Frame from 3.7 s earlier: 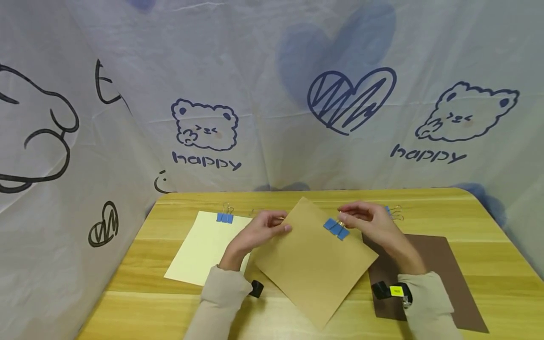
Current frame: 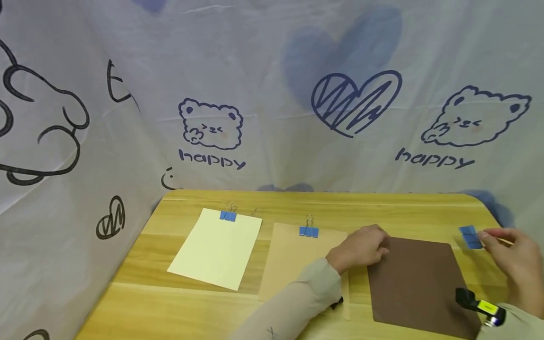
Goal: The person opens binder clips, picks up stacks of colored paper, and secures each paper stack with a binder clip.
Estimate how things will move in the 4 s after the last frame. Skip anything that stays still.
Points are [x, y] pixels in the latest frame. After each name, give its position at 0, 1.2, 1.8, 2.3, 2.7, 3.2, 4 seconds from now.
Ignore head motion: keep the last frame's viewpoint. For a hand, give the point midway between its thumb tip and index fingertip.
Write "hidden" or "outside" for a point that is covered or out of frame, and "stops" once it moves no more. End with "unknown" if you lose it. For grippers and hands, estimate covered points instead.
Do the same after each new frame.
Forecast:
blue binder clip: [471, 237] [474, 235] [473, 233] [474, 219] [473, 217] [454, 213] [443, 214]
brown paper stack: [418, 284] [420, 284] [423, 286] [419, 277] [402, 255] [363, 233] [329, 229]
left hand: [381, 241] [387, 253] [389, 248] [386, 244] [359, 238] [324, 227] [301, 226]
right hand: [473, 231] [475, 224] [470, 222] [475, 214] [481, 210] [456, 208] [444, 207]

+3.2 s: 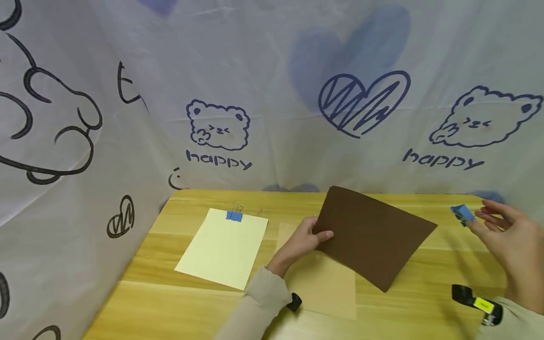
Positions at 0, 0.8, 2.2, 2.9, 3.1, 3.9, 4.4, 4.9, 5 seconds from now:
blue binder clip: [463, 214] [452, 215] [436, 221] [413, 224] [406, 229] [396, 229] [381, 232] stops
brown paper stack: [371, 234] [337, 231] [336, 230] [321, 216] [318, 215] [319, 220] [323, 223] stops
left hand: [330, 228] [307, 226] [308, 232] [297, 220] [297, 221] [295, 223] [298, 226] stops
right hand: [465, 210] [452, 209] [431, 214] [412, 222] [406, 229] [389, 232] [379, 235] [375, 233] [375, 232]

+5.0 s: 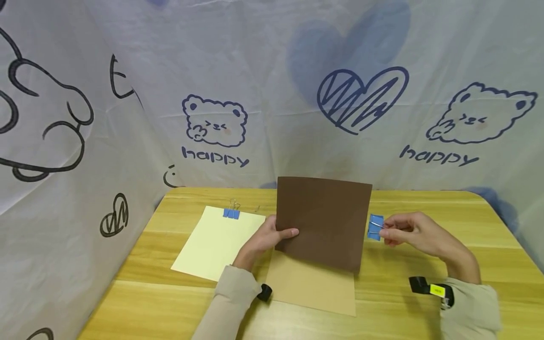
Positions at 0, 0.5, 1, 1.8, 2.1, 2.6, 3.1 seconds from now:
blue binder clip: [376, 227] [372, 230] [371, 230] [370, 231] [371, 228] [374, 220] [395, 215]
brown paper stack: [323, 222] [325, 223] [327, 224] [330, 227] [331, 223] [334, 226] [361, 236]
left hand: [296, 223] [298, 224] [300, 225] [302, 227] [303, 226] [304, 227] [309, 227]
right hand: [373, 229] [370, 230] [368, 232] [366, 232] [366, 230] [371, 211] [389, 201]

